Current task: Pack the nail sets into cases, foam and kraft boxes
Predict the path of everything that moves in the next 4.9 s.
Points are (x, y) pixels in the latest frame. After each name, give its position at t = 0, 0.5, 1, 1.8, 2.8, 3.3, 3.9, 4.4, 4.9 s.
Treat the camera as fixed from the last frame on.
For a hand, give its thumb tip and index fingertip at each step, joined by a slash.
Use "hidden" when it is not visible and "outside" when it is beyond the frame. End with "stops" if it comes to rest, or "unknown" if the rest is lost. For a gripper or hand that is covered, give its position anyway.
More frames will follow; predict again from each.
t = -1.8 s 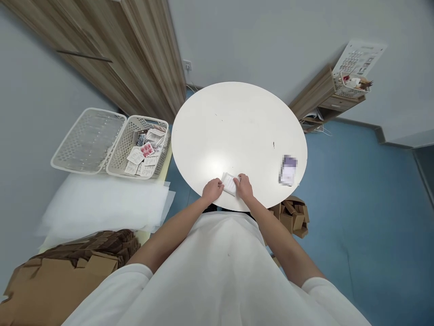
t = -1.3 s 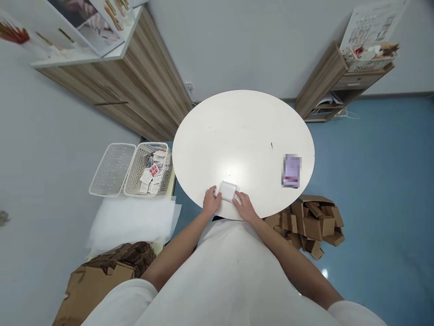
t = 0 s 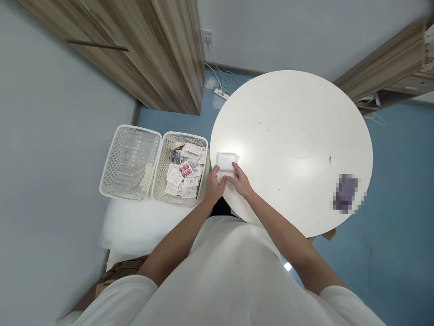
brown kraft mailer box: (133, 305) (133, 305) (133, 305) (133, 305) (133, 305) (140, 312) outside outside (183, 298)
left hand: (225, 177)/(219, 166) (226, 177)/(218, 164) (227, 179)/(216, 165) (260, 228)/(257, 219) (183, 315)/(164, 311) (178, 323)/(175, 315) outside outside (186, 313)/(158, 317)
right hand: (227, 177)/(233, 162) (225, 177)/(232, 160) (238, 187)/(245, 170) (265, 217)/(260, 211) (185, 307)/(172, 299) (173, 286)/(167, 280) outside/(170, 310) (181, 298)/(178, 289) (209, 290)/(198, 271)

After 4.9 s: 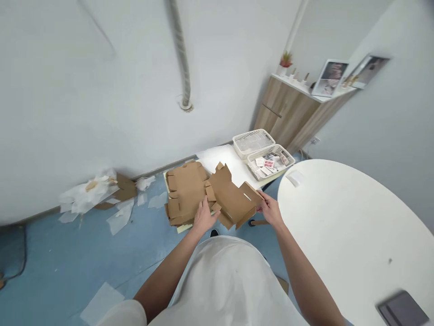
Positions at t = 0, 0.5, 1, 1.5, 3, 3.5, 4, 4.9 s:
brown kraft mailer box: (232, 198) (326, 215) (330, 245) (329, 238) (333, 238) (328, 238) (316, 236) (311, 238)
left hand: (218, 212)/(206, 197) (282, 217)/(272, 208) (297, 236)/(294, 231) (300, 221)/(299, 220) (309, 238)/(327, 226) (304, 238)/(323, 233) (288, 224)/(294, 209) (292, 225)/(291, 224)
right hand: (261, 200)/(256, 192) (351, 248)/(349, 250) (350, 276)/(352, 281) (348, 280)/(352, 283) (357, 255)/(355, 250) (330, 257)/(351, 253) (308, 262)/(324, 247) (294, 259)/(316, 243)

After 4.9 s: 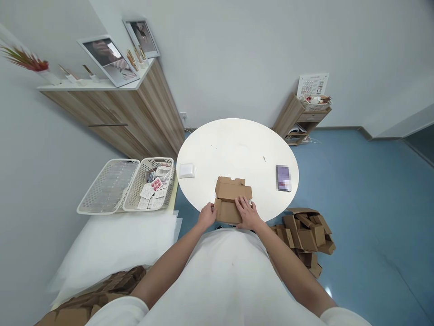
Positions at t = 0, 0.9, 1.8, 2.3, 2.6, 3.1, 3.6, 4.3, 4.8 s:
brown kraft mailer box: (231, 202) (230, 202) (233, 202) (233, 201) (234, 202) (235, 199) (239, 189) stops
left hand: (215, 210)/(215, 209) (223, 225)/(220, 197) (228, 230)/(221, 199) (230, 229)/(221, 199) (232, 228)/(221, 200) (234, 223)/(224, 195) (236, 208)/(224, 186) (236, 209)/(223, 190) (229, 204)/(216, 191)
right hand: (237, 228)/(235, 200) (237, 224)/(239, 198) (247, 212)/(247, 208) (249, 213)/(249, 210) (249, 212)/(249, 210) (250, 210)/(251, 206) (250, 205)/(254, 196) (251, 202)/(256, 192) (251, 195)/(261, 183)

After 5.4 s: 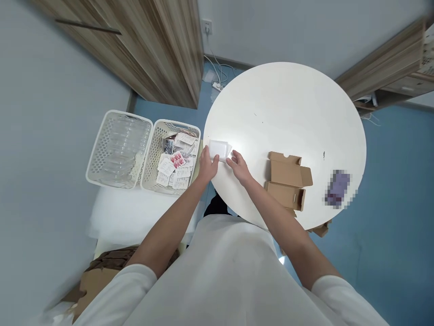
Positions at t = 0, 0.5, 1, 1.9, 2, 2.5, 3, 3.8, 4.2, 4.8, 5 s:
white foam-wrapped nail case: (218, 150) (230, 167) (285, 189) (277, 192) stops
brown kraft mailer box: (285, 185) (285, 185) (285, 185) (285, 185) (285, 185) (283, 185) (280, 185) (288, 185) (284, 184) (288, 195) (288, 197)
left hand: (218, 156)/(209, 146) (225, 170)/(222, 164) (278, 193)/(275, 185) (277, 206)/(275, 190) (277, 205)/(276, 190) (266, 191)/(257, 178) (265, 186)/(255, 177) (267, 168)/(269, 174) (270, 182)/(268, 178) (271, 195)/(273, 182) (269, 190)/(274, 183)
right hand: (228, 158)/(233, 150) (238, 170)/(240, 166) (294, 198)/(296, 190) (286, 205)/(282, 194) (287, 205)/(283, 194) (299, 199)/(301, 189) (293, 194)/(295, 183) (306, 191)/(300, 184) (294, 192)/(295, 183) (303, 198)/(300, 181) (301, 198)/(301, 181)

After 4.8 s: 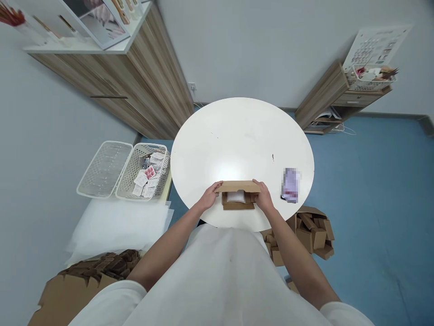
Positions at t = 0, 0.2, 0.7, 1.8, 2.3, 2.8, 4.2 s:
left hand: (220, 192)/(224, 182) (216, 187)/(224, 183) (226, 198)/(221, 187) (228, 199)/(224, 187) (227, 196)/(224, 189) stops
right hand: (258, 197)/(252, 180) (256, 197)/(252, 181) (254, 196)/(255, 188) (252, 202)/(251, 193) (252, 196)/(251, 189) (253, 195)/(251, 189) (256, 192)/(251, 185)

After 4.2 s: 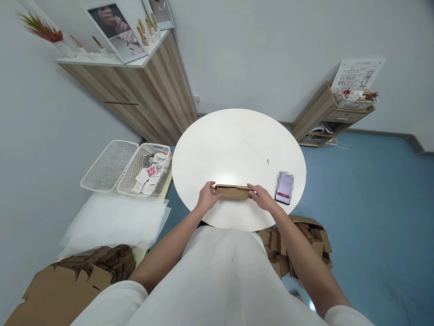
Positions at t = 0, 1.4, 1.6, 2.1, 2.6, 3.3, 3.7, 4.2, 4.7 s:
brown kraft mailer box: (233, 192) (231, 192) (231, 192) (232, 192) (233, 191) (232, 192) (232, 193) (228, 202) (224, 209)
left hand: (222, 194)/(216, 184) (217, 194)/(217, 188) (216, 195)/(218, 189) (216, 196)/(215, 198) (216, 195)/(214, 199) (218, 195)/(214, 202) (217, 195)/(216, 190) (211, 208)/(214, 195) (210, 211)/(210, 200)
right hand: (250, 191)/(246, 186) (250, 192)/(246, 184) (250, 193)/(246, 184) (250, 193)/(246, 183) (250, 194)/(246, 184) (249, 192)/(248, 184) (248, 192)/(247, 185) (241, 214)/(242, 205) (236, 218)/(243, 213)

